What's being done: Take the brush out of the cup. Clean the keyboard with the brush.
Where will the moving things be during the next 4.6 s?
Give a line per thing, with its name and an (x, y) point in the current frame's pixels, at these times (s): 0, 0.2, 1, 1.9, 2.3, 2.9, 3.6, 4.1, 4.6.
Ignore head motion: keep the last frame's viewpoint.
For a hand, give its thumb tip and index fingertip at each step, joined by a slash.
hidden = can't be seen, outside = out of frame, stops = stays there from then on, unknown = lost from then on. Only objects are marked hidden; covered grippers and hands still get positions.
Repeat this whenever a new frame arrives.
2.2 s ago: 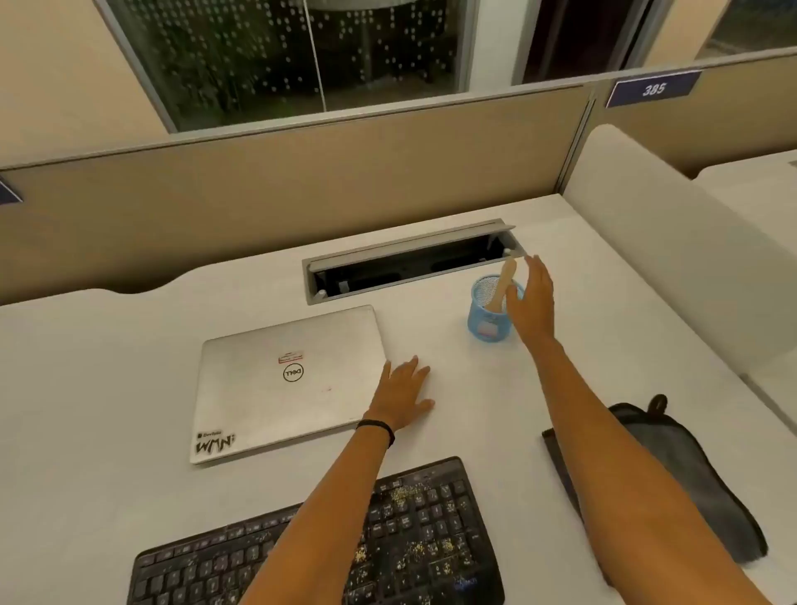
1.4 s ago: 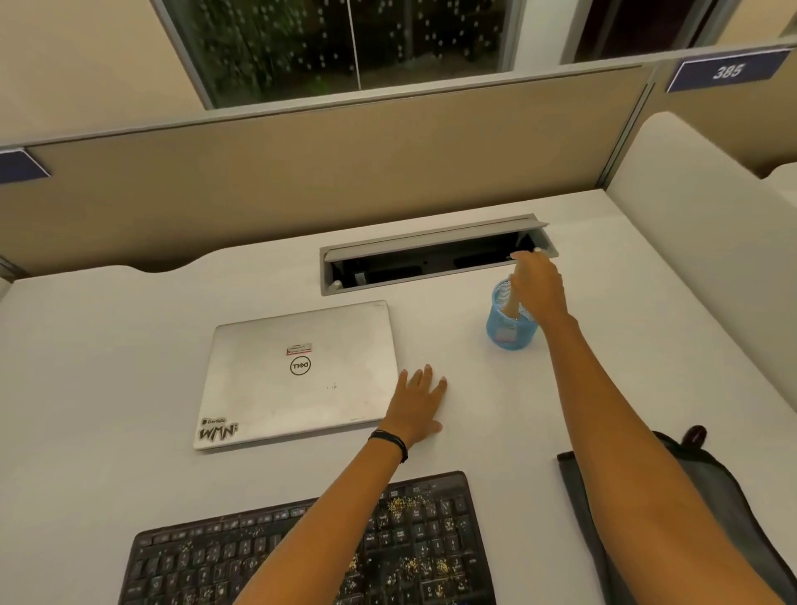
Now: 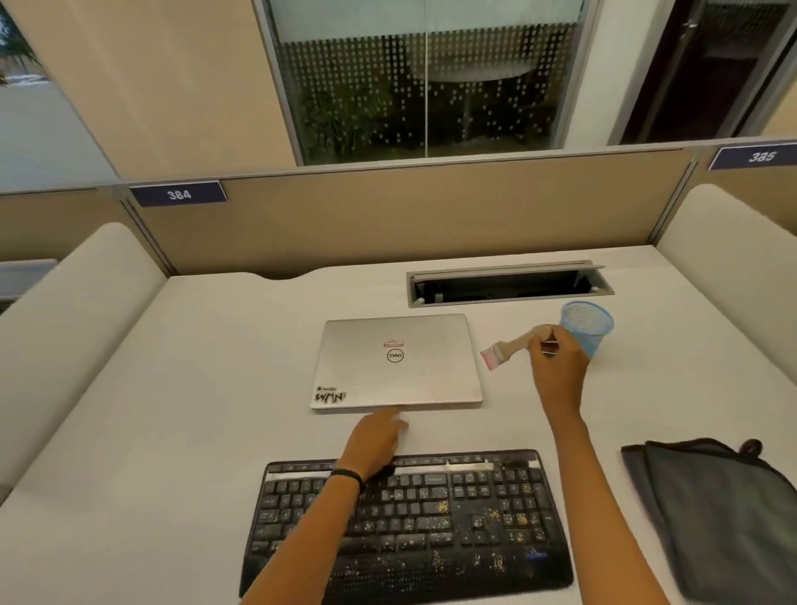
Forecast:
small wooden-handled brush with pink bristles: (514, 346) (477, 364) (404, 403) (306, 439) (291, 432) (281, 434) (279, 431) (267, 431) (276, 431)
left hand: (395, 428)/(404, 418) (347, 437)/(355, 430) (234, 477)/(239, 456) (222, 481)/(228, 455) stops
right hand: (537, 334)/(537, 332) (497, 349)/(497, 344) (421, 385)/(416, 383) (310, 425)/(302, 429) (295, 419)/(286, 423) (280, 418)/(276, 421) (280, 419)/(274, 420) (275, 417)/(263, 418) (283, 413)/(274, 416)

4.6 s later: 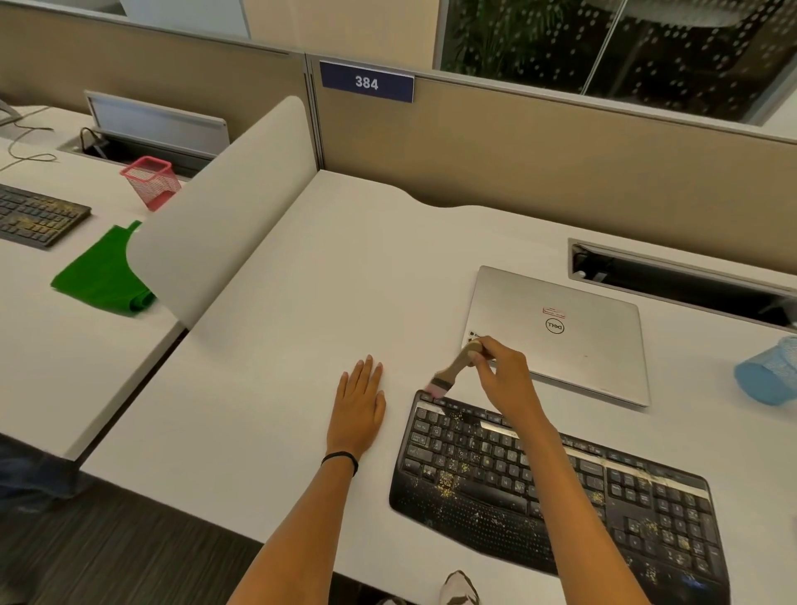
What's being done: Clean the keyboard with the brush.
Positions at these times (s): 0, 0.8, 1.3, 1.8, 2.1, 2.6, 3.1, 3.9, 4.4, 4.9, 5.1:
small wooden-handled brush with pink bristles: (455, 368) (451, 374) (472, 387) (450, 392) (430, 387) (436, 393) (422, 388) (481, 392) (466, 408) (430, 386) (475, 396)
left hand: (380, 392)/(377, 365) (380, 392)/(378, 366) (381, 395)/(380, 365) (374, 411)/(371, 379) stops
right hand: (470, 353)/(463, 354) (471, 358)/(464, 354) (494, 376)/(485, 372) (469, 378)/(462, 376) (452, 377)/(444, 374) (451, 380)/(441, 384) (440, 378)/(433, 378) (498, 386)/(490, 386) (468, 396)/(466, 410) (439, 377)/(433, 388) (480, 387)/(473, 398)

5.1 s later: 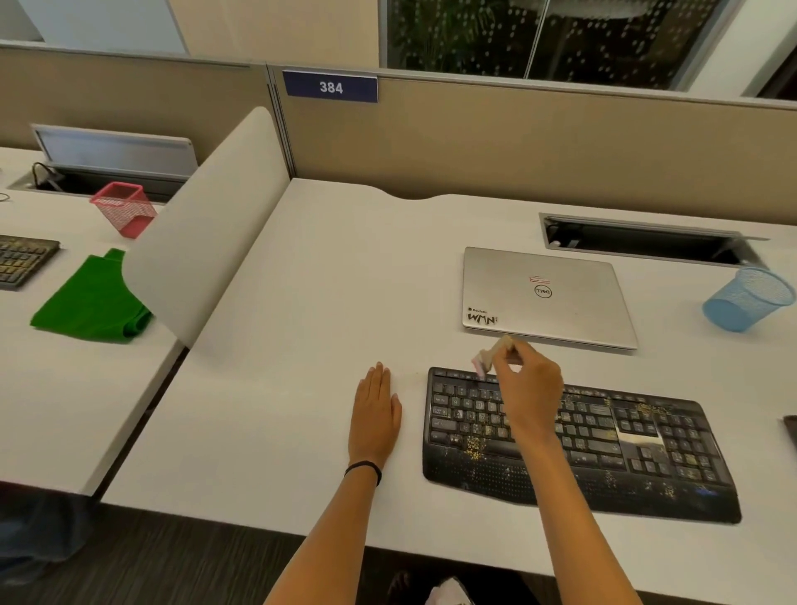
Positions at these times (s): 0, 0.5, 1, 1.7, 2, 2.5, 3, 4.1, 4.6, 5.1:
small wooden-handled brush with pink bristles: (492, 355) (469, 358) (489, 357) (473, 357) (480, 341) (463, 342) (454, 354) (452, 370) (457, 371) (445, 376)
right hand: (496, 346)/(491, 358) (487, 351)/(482, 350) (502, 341)/(495, 351) (486, 344)/(479, 349) (492, 338)/(485, 342) (476, 336)/(470, 343) (465, 344)/(461, 339) (469, 359)/(464, 348) (472, 358)/(465, 355) (455, 368)/(447, 366)

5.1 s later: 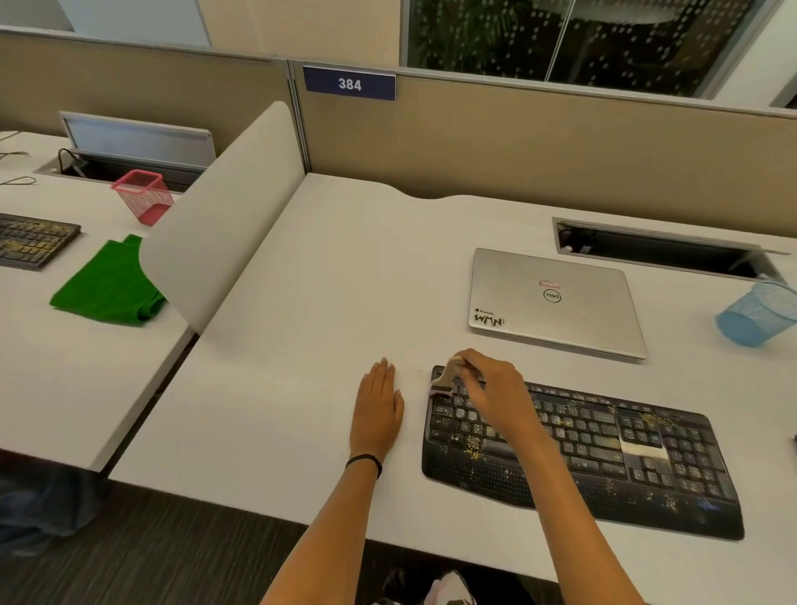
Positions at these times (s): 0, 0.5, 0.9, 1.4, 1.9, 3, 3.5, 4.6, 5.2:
small wooden-handled brush with pink bristles: (448, 374) (471, 378) (467, 389) (470, 390) (458, 389) (467, 403) (455, 407) (436, 408) (436, 430)
right hand: (458, 367)/(451, 365) (490, 371)/(480, 364) (484, 378)/(476, 375) (476, 379)/(474, 383) (463, 382)/(466, 389) (470, 396)/(472, 402) (467, 399)/(467, 404) (452, 401)/(437, 393) (449, 417)/(436, 407)

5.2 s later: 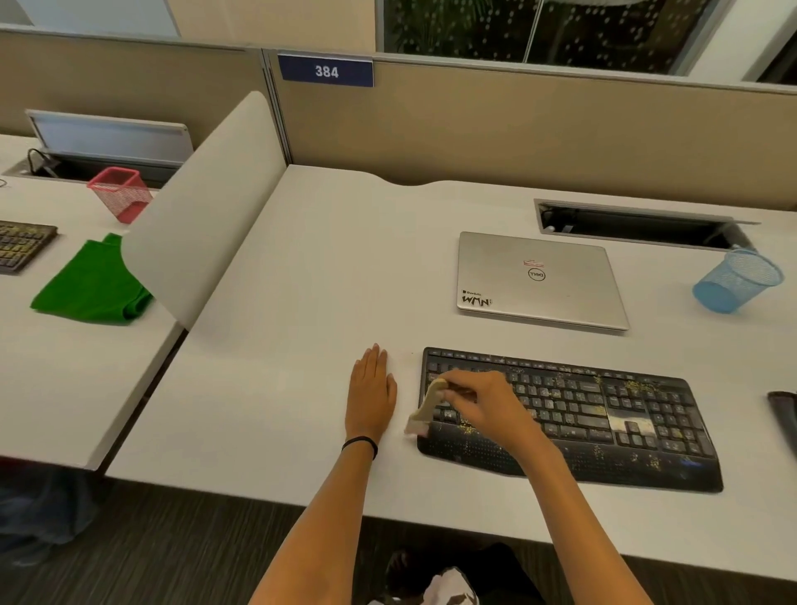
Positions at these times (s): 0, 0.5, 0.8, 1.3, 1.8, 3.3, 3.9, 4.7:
small wooden-handled brush with pink bristles: (428, 405) (460, 386) (466, 391) (462, 392) (460, 390) (448, 415) (452, 415) (451, 421)
right hand: (440, 392)/(428, 384) (475, 380)/(468, 375) (482, 377)/(476, 375) (475, 376)/(471, 382) (472, 375)/(469, 378) (457, 396)/(449, 390) (465, 401)/(454, 394) (465, 407)/(451, 402)

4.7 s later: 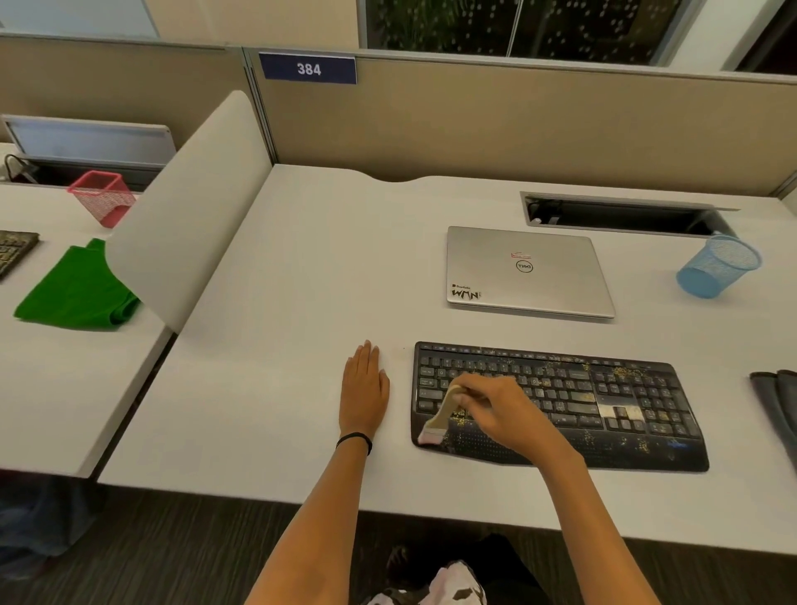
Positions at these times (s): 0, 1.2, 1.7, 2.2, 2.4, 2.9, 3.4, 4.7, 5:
small wooden-handled brush with pink bristles: (443, 413) (460, 422) (469, 434) (463, 441) (446, 425) (441, 429) (443, 437) (458, 435) (463, 396)
right hand: (456, 398)/(443, 394) (485, 425)/(466, 417) (489, 435)/(471, 429) (482, 435)/(464, 429) (469, 430)/(451, 422) (465, 432)/(444, 424) (461, 432)/(441, 425) (478, 420)/(460, 415) (487, 409)/(471, 391)

